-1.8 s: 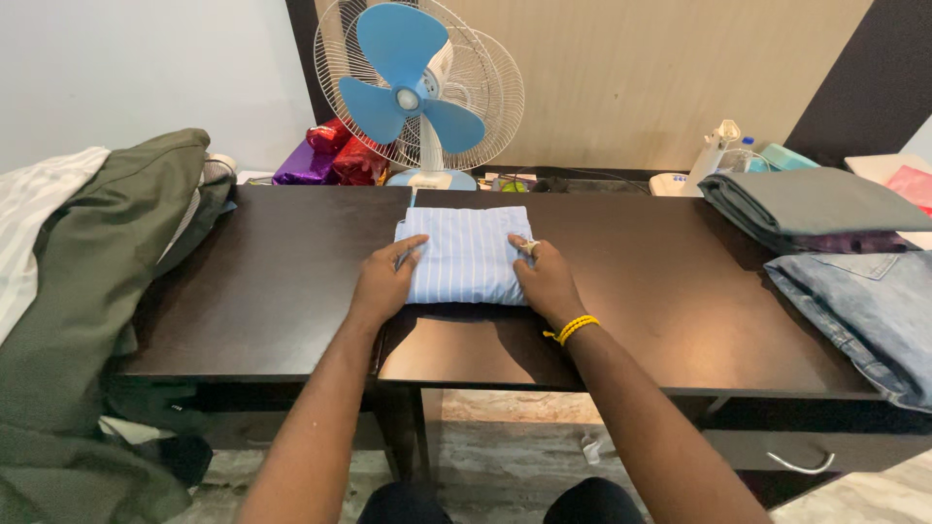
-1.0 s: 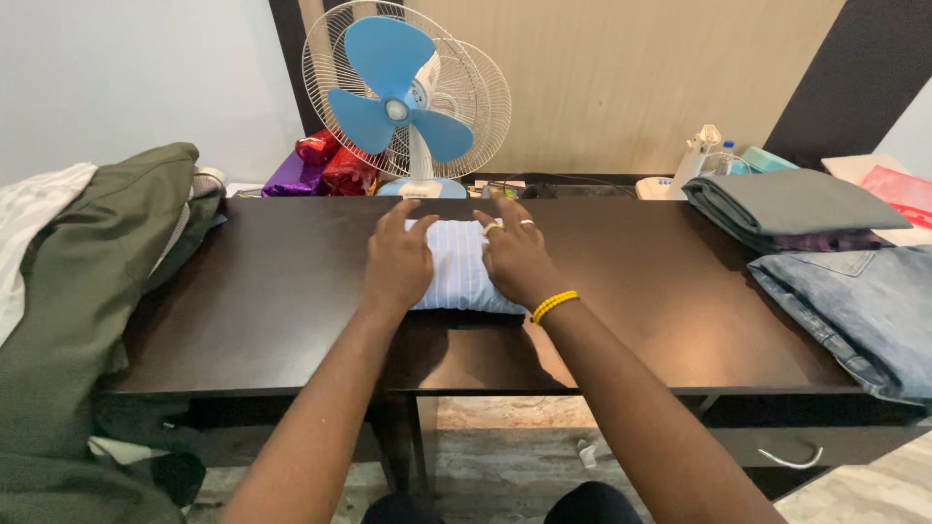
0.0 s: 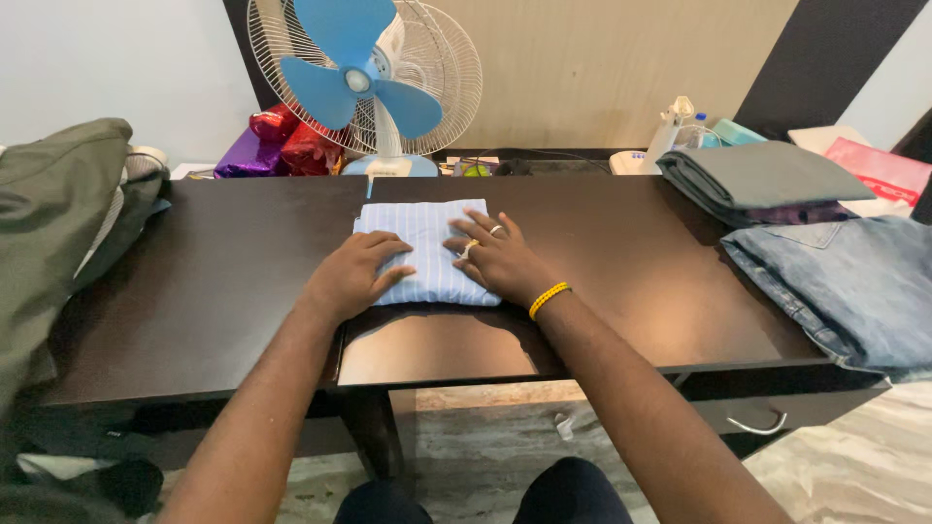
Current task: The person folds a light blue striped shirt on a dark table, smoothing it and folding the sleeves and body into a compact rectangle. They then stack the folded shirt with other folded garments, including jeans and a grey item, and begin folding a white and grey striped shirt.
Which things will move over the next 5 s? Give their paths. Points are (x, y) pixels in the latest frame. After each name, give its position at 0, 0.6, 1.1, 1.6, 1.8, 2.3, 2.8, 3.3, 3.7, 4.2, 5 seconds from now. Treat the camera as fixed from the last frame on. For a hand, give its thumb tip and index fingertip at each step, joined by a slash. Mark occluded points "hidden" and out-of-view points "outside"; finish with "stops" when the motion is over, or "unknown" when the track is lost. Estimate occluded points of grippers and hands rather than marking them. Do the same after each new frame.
light blue striped shirt: (427, 253) (438, 280) (426, 247) (441, 299) (442, 298) (437, 284) (432, 268) (432, 268) (432, 268) (432, 268) (289, 273)
folded blue jeans: (842, 288) (842, 288) (842, 288) (842, 288) (842, 288) (842, 288) (842, 288) (842, 288) (829, 299) (695, 284) (503, 242)
left hand: (409, 279)/(403, 252) (396, 311)/(402, 283) (372, 248)/(373, 231) (398, 294)/(391, 259) (397, 300)/(392, 239) (450, 302)/(414, 264) (428, 282)/(440, 249) (736, 328)/(763, 264) (740, 340)/(771, 291) (611, 314)/(630, 281) (401, 278)/(360, 235)
right hand: (455, 270)/(447, 240) (495, 337)/(482, 285) (502, 217)/(488, 215) (494, 284)/(517, 231) (478, 315)/(467, 279) (456, 314)/(466, 282) (600, 282)/(606, 240) (778, 320)/(814, 275) (769, 330)/(777, 303) (613, 338)/(630, 298) (464, 308)/(454, 274)

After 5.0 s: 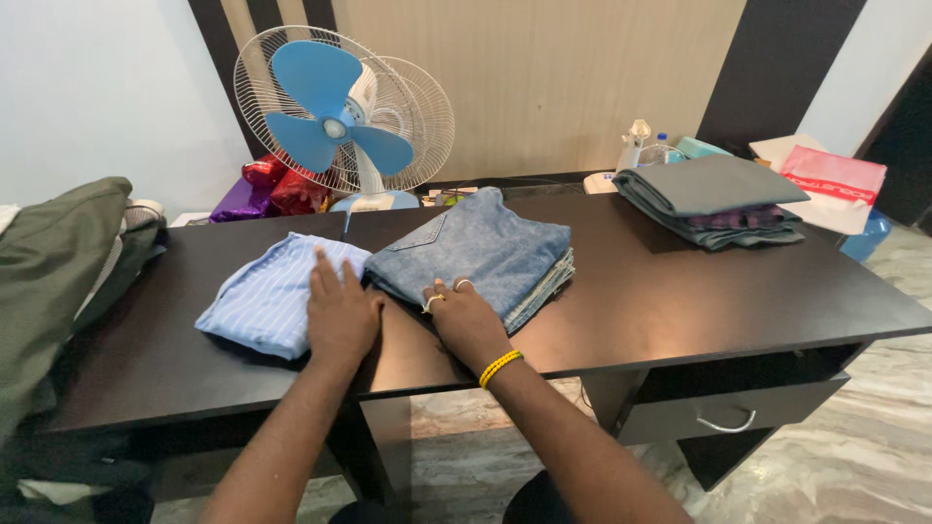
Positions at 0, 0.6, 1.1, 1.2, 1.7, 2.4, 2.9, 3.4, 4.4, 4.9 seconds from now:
light blue striped shirt: (277, 294) (229, 295) (434, 279) (434, 282) (438, 294) (588, 235) (555, 244) (542, 239) (427, 260) hidden
folded blue jeans: (473, 259) (441, 265) (512, 240) (512, 240) (512, 240) (435, 262) (423, 258) (409, 235) (379, 230) (427, 256)
left hand: (382, 297)/(343, 260) (255, 305)/(250, 283) (378, 318)/(406, 303) (379, 310)/(395, 301) (407, 286)/(386, 259) (451, 324)/(449, 292) (458, 302)/(479, 267) (371, 154)/(393, 139) (329, 148)/(346, 127) (459, 307)/(477, 305)
right hand: (439, 321)/(428, 290) (410, 322)/(400, 298) (497, 232)/(442, 235) (516, 232)/(465, 234) (466, 282)/(457, 261) (607, 255)/(594, 233) (583, 250)/(570, 237) (566, 238)/(550, 228) (450, 270)/(510, 236) (480, 252)/(480, 256)

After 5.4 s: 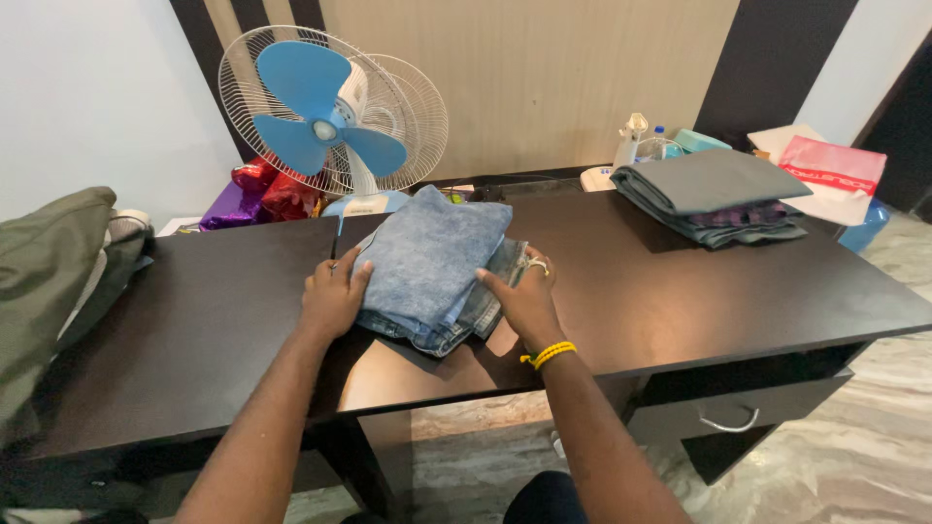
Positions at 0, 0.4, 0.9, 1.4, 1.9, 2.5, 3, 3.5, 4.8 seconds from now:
folded blue jeans: (434, 268) (442, 293) (506, 301) (578, 294) (692, 289) (788, 283) (799, 278) (789, 274) (714, 282)
left hand: (367, 267)/(355, 246) (404, 305)/(372, 278) (466, 311)/(395, 286) (478, 272)/(473, 261) (643, 367)/(620, 272) (757, 373)/(758, 291) (788, 358)/(787, 291) (802, 350)/(789, 286) (594, 251)/(584, 223)
right hand: (477, 273)/(530, 246) (496, 269)/(534, 244) (585, 269)/(623, 230) (553, 386)/(558, 292) (742, 354)/(701, 289) (882, 328)/(839, 275) (895, 321)/(885, 265) (892, 311)/(869, 261) (711, 334)/(757, 341)

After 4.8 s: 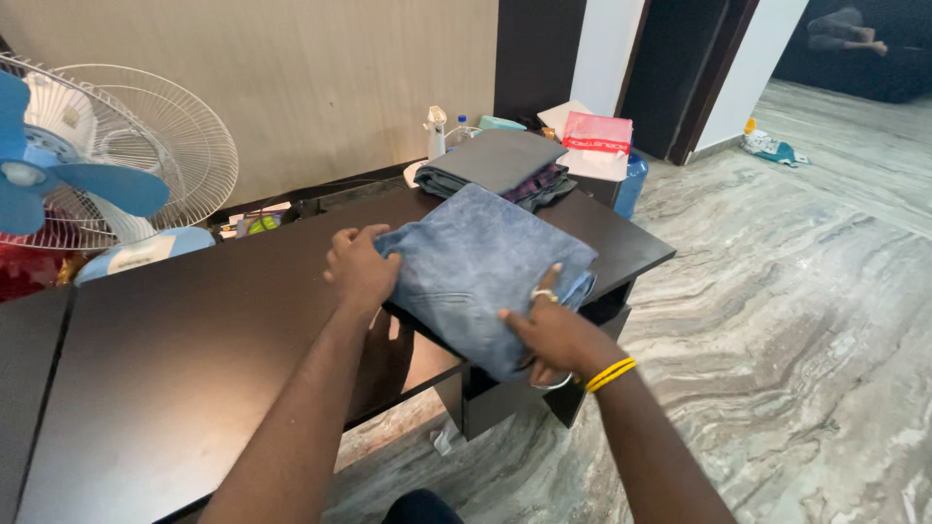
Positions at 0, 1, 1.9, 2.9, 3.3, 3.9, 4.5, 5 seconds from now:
folded blue jeans: (488, 274) (303, 278) (283, 266) (283, 266) (297, 258) (262, 274) (336, 154) (495, 169)
folded grey and plaid clothes stack: (495, 166) (495, 166) (495, 166) (495, 193) stops
left hand: (395, 260)/(381, 232) (226, 320)/(294, 290) (460, 234)/(428, 198) (466, 227)/(451, 220) (275, 238)/(196, 241) (264, 293)/(250, 288) (309, 214)/(284, 189) (457, 192)/(432, 185)
right hand: (510, 317)/(553, 310) (328, 339)/(369, 269) (490, 233)/(490, 162) (465, 236)/(473, 227) (397, 236)/(441, 234) (353, 230)/(363, 247) (418, 173)/(433, 150) (544, 184)/(561, 180)

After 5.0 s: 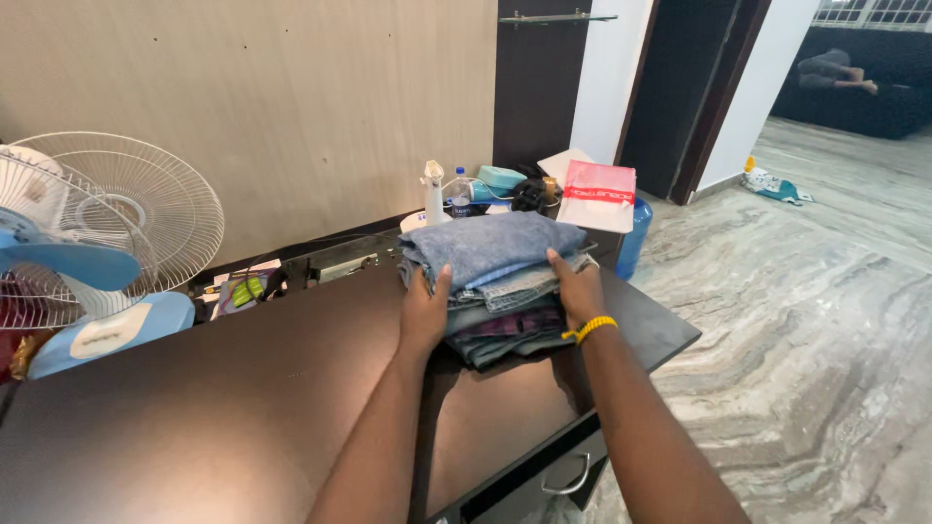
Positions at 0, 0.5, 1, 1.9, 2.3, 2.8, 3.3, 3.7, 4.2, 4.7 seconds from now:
folded blue jeans: (495, 256) (500, 254) (508, 251) (531, 254) (526, 236) (509, 236) hidden hidden hidden hidden
folded grey and plaid clothes stack: (507, 335) (507, 335) (507, 335) (516, 327) (518, 309) (514, 308) (455, 335) stops
left hand: (456, 267)/(430, 257) (438, 286)/(428, 263) (467, 297)/(452, 264) (493, 294)/(436, 262) (503, 280)/(445, 255) (504, 281)/(458, 255) (457, 309)/(414, 303) (288, 347)/(293, 318) outside outside
right hand: (549, 255)/(568, 248) (590, 259)/(590, 241) (569, 284)/(585, 253) (528, 272)/(587, 257) (539, 265)/(586, 249) (546, 264)/(592, 253) (544, 283)/(551, 243) (281, 364)/(260, 322) outside outside

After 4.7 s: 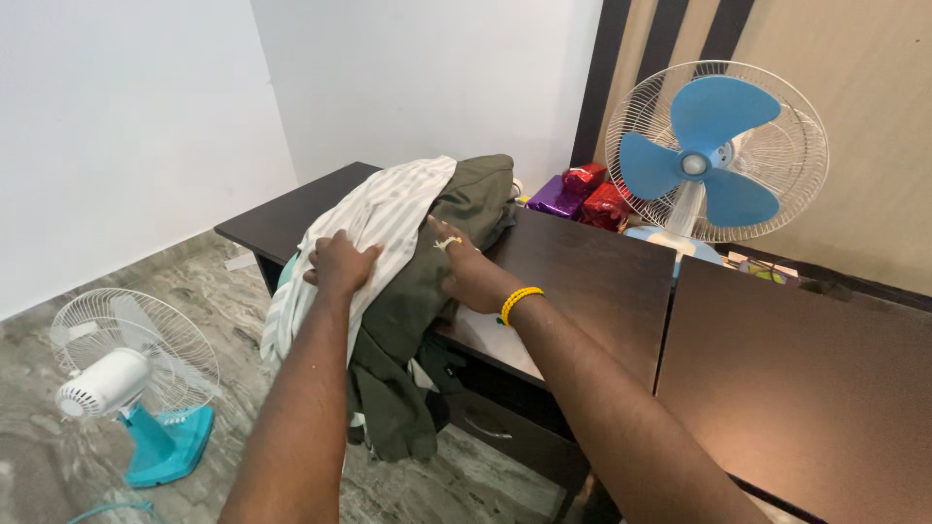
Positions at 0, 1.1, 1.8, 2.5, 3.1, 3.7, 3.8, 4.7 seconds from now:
white and grey striped shirt: (357, 240) (437, 273) (628, 358) (763, 404) (749, 401) (801, 420) (796, 421) (797, 437)
left hand: (378, 247)/(346, 238) (441, 274)/(434, 253) (702, 311)/(701, 316) (696, 344)/(660, 347) (559, 252)/(571, 252) (639, 329)/(647, 313) (599, 299)/(601, 289) (619, 365)/(618, 330)
right hand: (447, 284)/(431, 217) (601, 224)/(587, 220) (737, 323)/(727, 311) (789, 369)/(813, 377) (845, 381)/(893, 356) (858, 410)/(890, 383) (879, 401)/(923, 381) outside

